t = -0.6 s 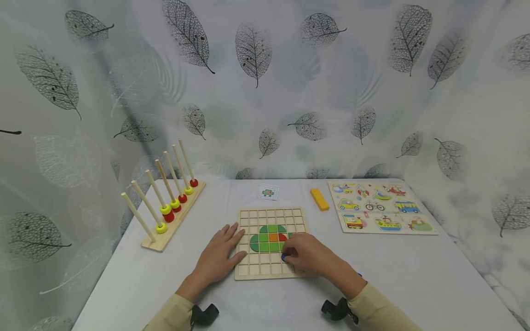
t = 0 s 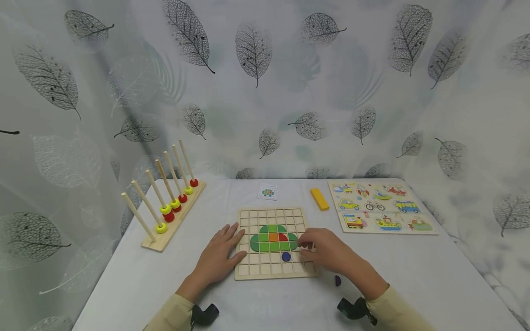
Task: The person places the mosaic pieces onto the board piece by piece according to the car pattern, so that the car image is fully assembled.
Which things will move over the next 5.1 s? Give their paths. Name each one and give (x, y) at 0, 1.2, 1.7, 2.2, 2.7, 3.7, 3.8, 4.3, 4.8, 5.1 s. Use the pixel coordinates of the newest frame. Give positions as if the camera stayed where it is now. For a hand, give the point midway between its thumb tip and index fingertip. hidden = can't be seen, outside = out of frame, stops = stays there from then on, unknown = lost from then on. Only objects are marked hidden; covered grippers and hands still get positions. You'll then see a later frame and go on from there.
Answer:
blue semicircle mosaic piece: hidden (357, 275) (355, 276) (349, 267) (333, 251) (300, 242) (295, 241) (281, 241) (269, 250) (267, 254)
right hand: (302, 252) (358, 277) (356, 279) (350, 271) (336, 254) (302, 245) (298, 245) (283, 245) (272, 254) (269, 257)

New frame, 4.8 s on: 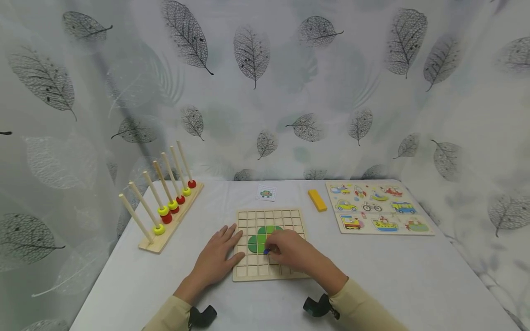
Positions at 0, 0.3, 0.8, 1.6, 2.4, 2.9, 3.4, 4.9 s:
blue semicircle mosaic piece: (336, 281) (336, 281) (336, 281) (336, 281) (336, 281) (336, 281) (336, 281) (300, 254)
right hand: (270, 254) (267, 258) (264, 259) (268, 252) (317, 245) (338, 266) (338, 284) (302, 260)

